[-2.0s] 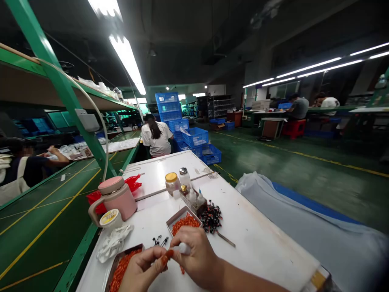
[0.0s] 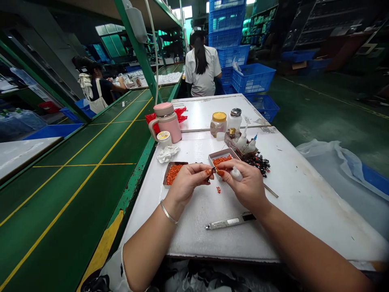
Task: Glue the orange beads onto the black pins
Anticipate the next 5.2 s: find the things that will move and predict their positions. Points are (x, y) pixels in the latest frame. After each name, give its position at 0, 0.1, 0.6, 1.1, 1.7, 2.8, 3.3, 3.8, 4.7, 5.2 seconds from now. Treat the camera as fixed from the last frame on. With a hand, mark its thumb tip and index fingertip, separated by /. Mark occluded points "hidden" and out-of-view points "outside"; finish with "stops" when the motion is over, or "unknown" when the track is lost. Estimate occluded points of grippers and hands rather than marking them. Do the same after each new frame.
white glue bottle: (236, 174) (236, 173) (233, 175) (279, 150) (250, 159) (240, 171) (244, 155) (259, 160) (255, 161) (254, 161)
black pin with orange bead: (213, 171) (210, 171) (216, 180) hidden hidden hidden hidden hidden hidden hidden
left hand: (213, 171)/(215, 172) (212, 170)/(213, 170) (218, 175)/(218, 174) (197, 164)/(200, 165) (195, 172)/(197, 174) (217, 172)/(220, 173) (216, 172)/(218, 174) stops
right hand: (218, 171)/(217, 169) (218, 170)/(217, 169) (215, 173)/(214, 169) (263, 150)/(265, 151) (239, 159)/(236, 156) (224, 170)/(220, 168) (238, 159)/(234, 146) (252, 164)/(253, 154) (252, 160)/(250, 160) (251, 159)/(250, 160)

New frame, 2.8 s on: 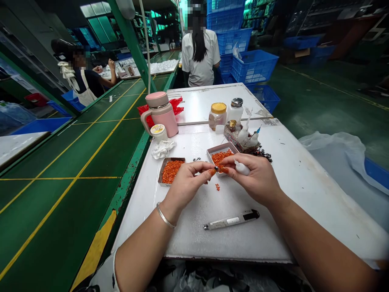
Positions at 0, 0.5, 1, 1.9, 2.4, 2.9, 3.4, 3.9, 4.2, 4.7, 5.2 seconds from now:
white glue bottle: (241, 168) (247, 150) (265, 157) (260, 158) (259, 159) (270, 151) (222, 182) (190, 198) (188, 200) (194, 194) (205, 179)
black pin: (216, 169) (215, 168) (213, 167) (213, 167) (213, 167) (213, 166) (153, 140) (139, 135) (140, 135) (156, 140) (170, 146)
orange bead: (181, 200) (181, 200) (181, 200) (181, 200) (181, 200) (181, 200) (181, 200) hidden hidden hidden (192, 189)
left hand: (216, 170)/(220, 170) (215, 169)/(217, 172) (213, 167)/(216, 171) (213, 168)/(215, 172) (213, 167)/(215, 171) (213, 167)/(215, 171) (157, 141)/(158, 144) (141, 139)/(145, 136) (143, 139)/(146, 135) (159, 143)/(159, 143) (172, 148)/(173, 148)
right hand: (223, 167)/(220, 164) (240, 155)/(235, 140) (256, 161)/(258, 150) (257, 156)/(253, 156) (256, 156)/(254, 157) (275, 146)/(266, 147) (208, 187)/(211, 188) (189, 198)/(185, 200) (190, 199)/(184, 199) (194, 196)/(192, 198) (194, 185)/(195, 189)

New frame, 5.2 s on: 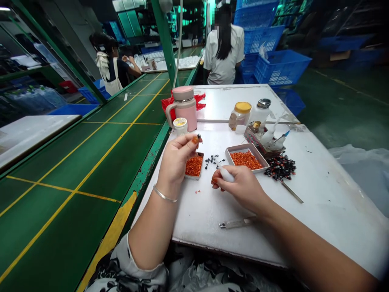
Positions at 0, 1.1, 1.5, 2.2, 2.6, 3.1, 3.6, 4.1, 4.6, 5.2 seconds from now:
white glue bottle: (226, 174) (265, 160) (266, 160) (265, 161) (261, 163) (259, 163) (258, 162) (255, 162) (261, 161) (259, 165)
black pin: (199, 137) (234, 161) (232, 158) (237, 164) (238, 165) (238, 164) stops
orange bead: (213, 182) (249, 163) (246, 160) (250, 160) (246, 161) (245, 162) (243, 163) (242, 161) (242, 161) (239, 164)
left hand: (202, 139)/(200, 140) (235, 162)/(234, 166) (235, 160)/(232, 162) (238, 165)/(238, 167) (238, 166)/(238, 169) (237, 165)/(238, 168) (234, 166)/(235, 169) (234, 164)/(235, 168) (237, 162)/(239, 165) (240, 163)/(238, 167)
right hand: (214, 179)/(214, 183) (245, 165)/(247, 164) (245, 161)/(249, 162) (247, 160)/(246, 163) (244, 161)/(244, 166) (241, 162)/(242, 165) (239, 163)/(243, 167) (237, 159)/(239, 161) (239, 159)/(237, 156) (237, 162)/(238, 165)

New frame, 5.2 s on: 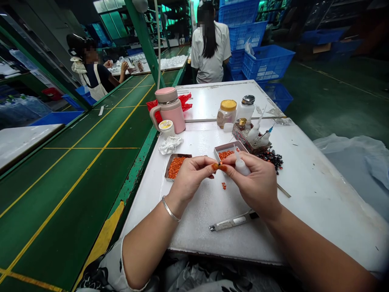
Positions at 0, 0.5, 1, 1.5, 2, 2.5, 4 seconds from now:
white glue bottle: (241, 165) (240, 167) (241, 169) (240, 170) (233, 173) (240, 169) (241, 172)
right hand: (221, 164)/(222, 167) (221, 165)/(220, 160) (222, 165)/(220, 163) (223, 166)/(221, 164) (229, 169)/(219, 168) (224, 166)/(223, 158) (224, 169)/(221, 168)

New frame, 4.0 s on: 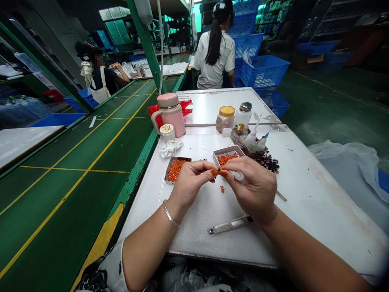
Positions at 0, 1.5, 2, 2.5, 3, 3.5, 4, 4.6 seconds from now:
black pin: (219, 170) (214, 166) (216, 166) (211, 166) (207, 163) (209, 163) (218, 167) (217, 170)
left hand: (222, 171)/(221, 172) (213, 163)/(211, 163) (218, 168)/(215, 164) (212, 163)/(211, 158) (208, 161)/(205, 152) (210, 161)/(207, 153) (218, 167)/(216, 167) (219, 168)/(219, 173)
right hand: (222, 172)/(220, 171) (216, 169)/(217, 168) (221, 170)/(215, 163) (220, 167)/(219, 166) (214, 171)/(213, 167) (214, 170)/(215, 170) (221, 167)/(221, 167) (218, 169)/(218, 169)

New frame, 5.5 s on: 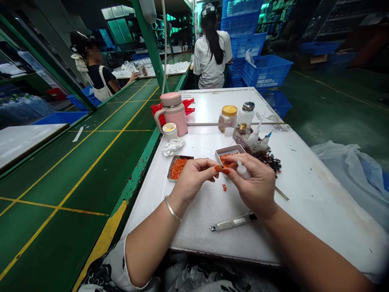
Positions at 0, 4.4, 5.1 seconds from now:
left hand: (225, 167)/(225, 171) (218, 166)/(214, 162) (218, 166)/(214, 162)

